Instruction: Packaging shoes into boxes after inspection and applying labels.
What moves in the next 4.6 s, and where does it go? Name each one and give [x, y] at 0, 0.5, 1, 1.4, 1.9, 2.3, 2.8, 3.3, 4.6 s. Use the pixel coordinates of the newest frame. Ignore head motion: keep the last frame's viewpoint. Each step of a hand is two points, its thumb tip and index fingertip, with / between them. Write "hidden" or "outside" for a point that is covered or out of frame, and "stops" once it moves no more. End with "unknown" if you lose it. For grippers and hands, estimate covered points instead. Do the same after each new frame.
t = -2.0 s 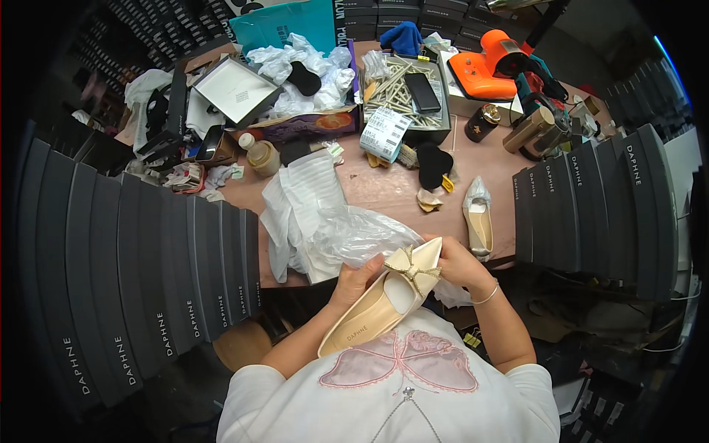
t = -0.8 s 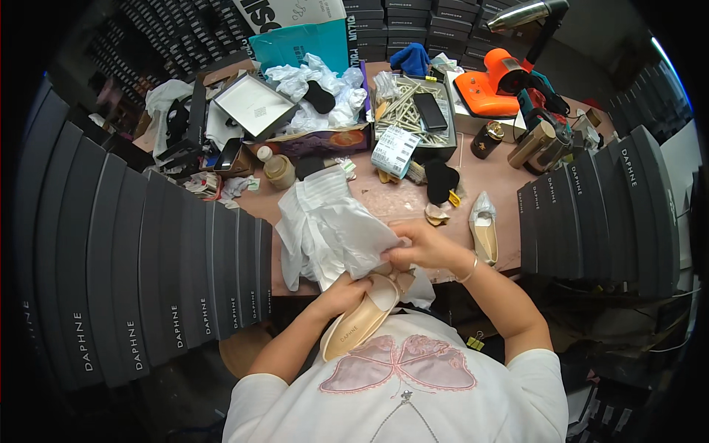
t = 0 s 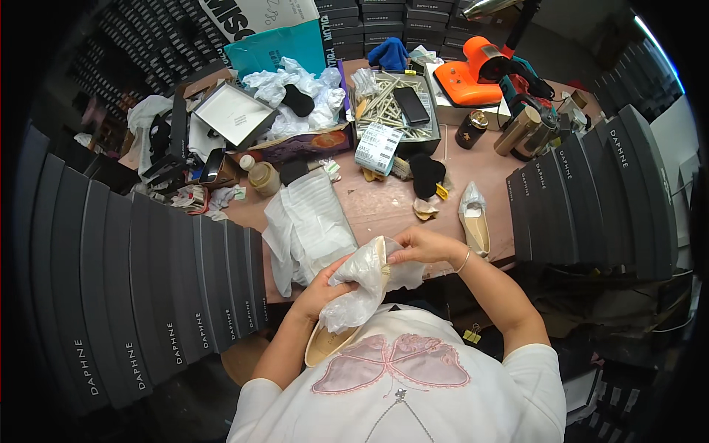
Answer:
cream pointed flat shoe with bow: [349, 307] [356, 270] [378, 268] [389, 271] [378, 271] [376, 275] [378, 274] [378, 276] [391, 224]
thin translucent plastic wrap: [368, 279] [356, 236] [376, 237] [392, 229] [400, 226] [369, 230] [373, 248] [363, 232] [395, 200]
left hand: [358, 284]/[358, 255] [347, 243]/[340, 224] [370, 242]/[365, 223] [386, 243]/[373, 211] [371, 247]/[370, 231] [366, 249]/[354, 225] [369, 250]/[354, 223] [368, 250]/[354, 222] [296, 255]/[288, 241]
right hand: [390, 253]/[391, 249] [364, 235]/[373, 231] [380, 235]/[387, 233] [411, 204]/[413, 203] [423, 215]/[427, 212] [363, 259]/[366, 255] [385, 286]/[384, 281] [376, 247]/[375, 220] [354, 243]/[343, 217]

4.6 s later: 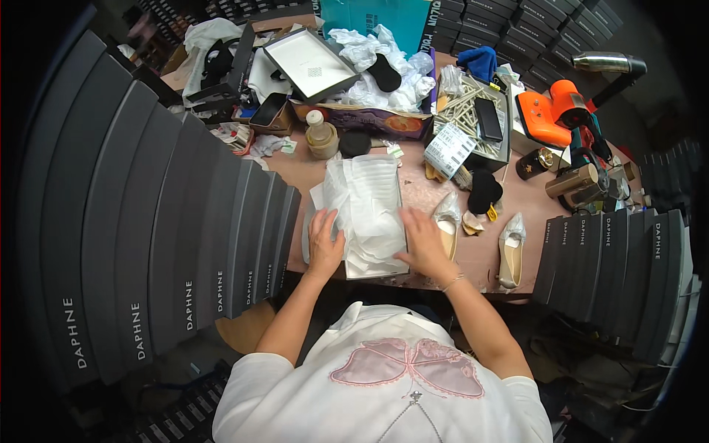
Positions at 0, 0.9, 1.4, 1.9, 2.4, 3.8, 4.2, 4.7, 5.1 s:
cream pointed flat shoe with bow: [446, 227] [446, 227] [446, 230] [445, 233] [445, 236] [473, 247] [445, 236] [445, 238] hidden
white fabric shoe bag: [358, 221] [348, 216] [408, 222] [454, 227] [416, 232] [530, 265] [461, 241] [469, 255] [469, 255]
white ribbed foam wrapping sheet: [370, 183] [370, 183] [370, 183] [370, 183] [370, 183] [370, 183] [370, 183] [365, 208] [422, 204]
left hand: [339, 231]/[337, 214] [336, 196]/[340, 180] [343, 175]/[342, 165] [383, 206]/[360, 166] [359, 235]/[366, 228] [465, 301]/[487, 292] [437, 291]/[438, 278] [342, 223]/[344, 219] [374, 237]/[374, 218]
right hand: [403, 238]/[403, 209] [389, 253]/[378, 243] [428, 241]/[425, 233] [451, 227]/[445, 219] [428, 275]/[445, 251] [474, 285]/[471, 266] [443, 273]/[450, 254] [383, 246]/[377, 226] [434, 234]/[431, 233]

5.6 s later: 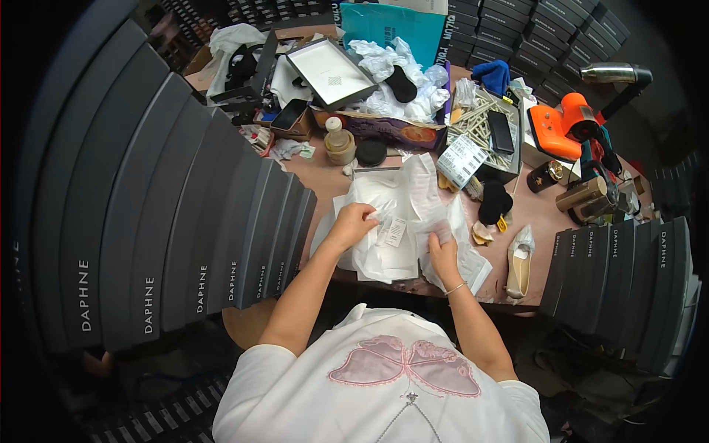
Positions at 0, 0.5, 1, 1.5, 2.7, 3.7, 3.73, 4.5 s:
cream pointed flat shoe with bow: [520, 261] [520, 261] [520, 261] [522, 262] [463, 246] [498, 243] [497, 244] [461, 218]
white fabric shoe bag: [376, 229] [373, 228] [405, 229] [417, 233] [461, 244] [481, 255] [480, 255] [452, 227]
white ribbed foam wrapping sheet: [425, 199] [365, 228] [365, 228] [365, 228] [365, 228] [362, 220] [362, 221] [409, 198]
left hand: [376, 223]/[373, 214] [347, 202]/[352, 201] [378, 269]/[380, 233] [408, 213]/[416, 201] [467, 311]/[488, 297] [382, 248]/[364, 229] [378, 243]/[362, 230] [395, 218]/[402, 215]
right hand: [429, 237]/[428, 231] [399, 247]/[403, 216] [446, 206]/[431, 205] [504, 291]/[521, 271] [462, 280]/[456, 257] [478, 265]/[478, 248] [476, 269]/[477, 250] [437, 249]/[441, 230]

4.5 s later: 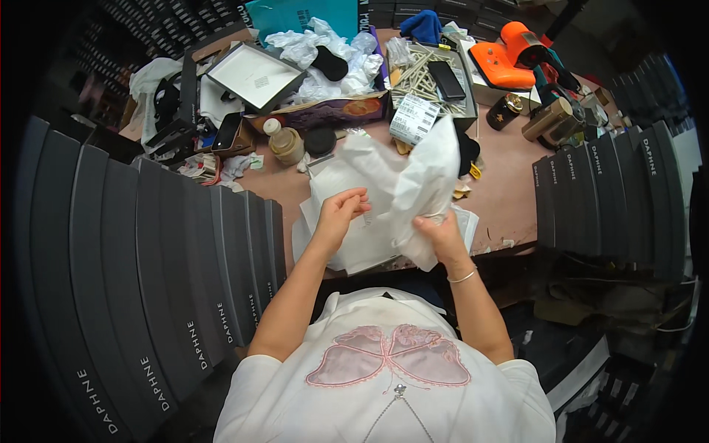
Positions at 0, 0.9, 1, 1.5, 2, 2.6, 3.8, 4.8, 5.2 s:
cream pointed flat shoe with bow: hidden hidden hidden hidden hidden hidden hidden [363, 199] [351, 250]
cream pointed flat shoe with bow: [431, 181] [356, 195] [348, 213] [361, 205] [354, 205] [357, 201] hidden hidden hidden
white fabric shoe bag: [466, 226] [466, 226] [466, 226] [466, 226] [466, 226] [466, 226] [442, 227] [369, 195] [370, 244]
white fabric shoe bag: [424, 194] [354, 206] [342, 224] [333, 213] [334, 214] [355, 215] [344, 188] hidden hidden
white ribbed foam wrapping sheet: [370, 177] [418, 188] [418, 188] [418, 188] [418, 188] [371, 202] [395, 201] stops
left hand: [363, 202]/[369, 196] [326, 198]/[322, 189] [317, 214]/[299, 203] [337, 243]/[327, 222] [323, 253]/[313, 238] [294, 265]/[294, 262] [380, 220]/[375, 200] [358, 246]/[371, 243] [309, 237]/[315, 222]
right hand: [415, 221]/[413, 200] [365, 233]/[362, 215] [366, 243]/[364, 219] [350, 243]/[347, 216] [354, 239]/[356, 216] [360, 235]/[365, 219] [468, 226]/[471, 213] [373, 305]/[366, 300] [413, 276]/[393, 242]

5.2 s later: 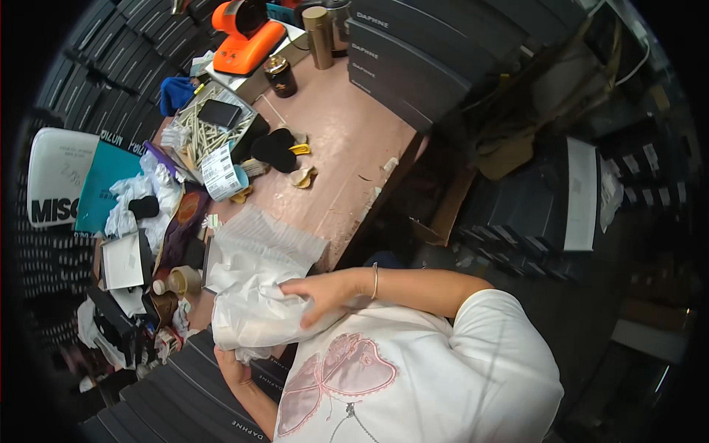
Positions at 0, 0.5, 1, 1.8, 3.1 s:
cream pointed flat shoe with bow: [255, 321] [236, 263] [245, 266] hidden hidden
white fabric shoe bag: [258, 308] [238, 264] [242, 271] hidden hidden
white ribbed foam wrapping sheet: [276, 238] [276, 238] [276, 238] [245, 287] hidden
dark gray shoebox lid with white interior: [124, 261] [124, 261] [124, 261] [124, 261] [262, 271]
left hand: [232, 335]/[230, 319] [240, 272]/[241, 266] [263, 258]/[261, 262] [294, 291]/[269, 289] [263, 296]/[256, 307]
right hand: [294, 308]/[270, 290] [260, 283]/[258, 256] [281, 278]/[277, 264] [244, 278]/[240, 276] [290, 260]/[290, 254]

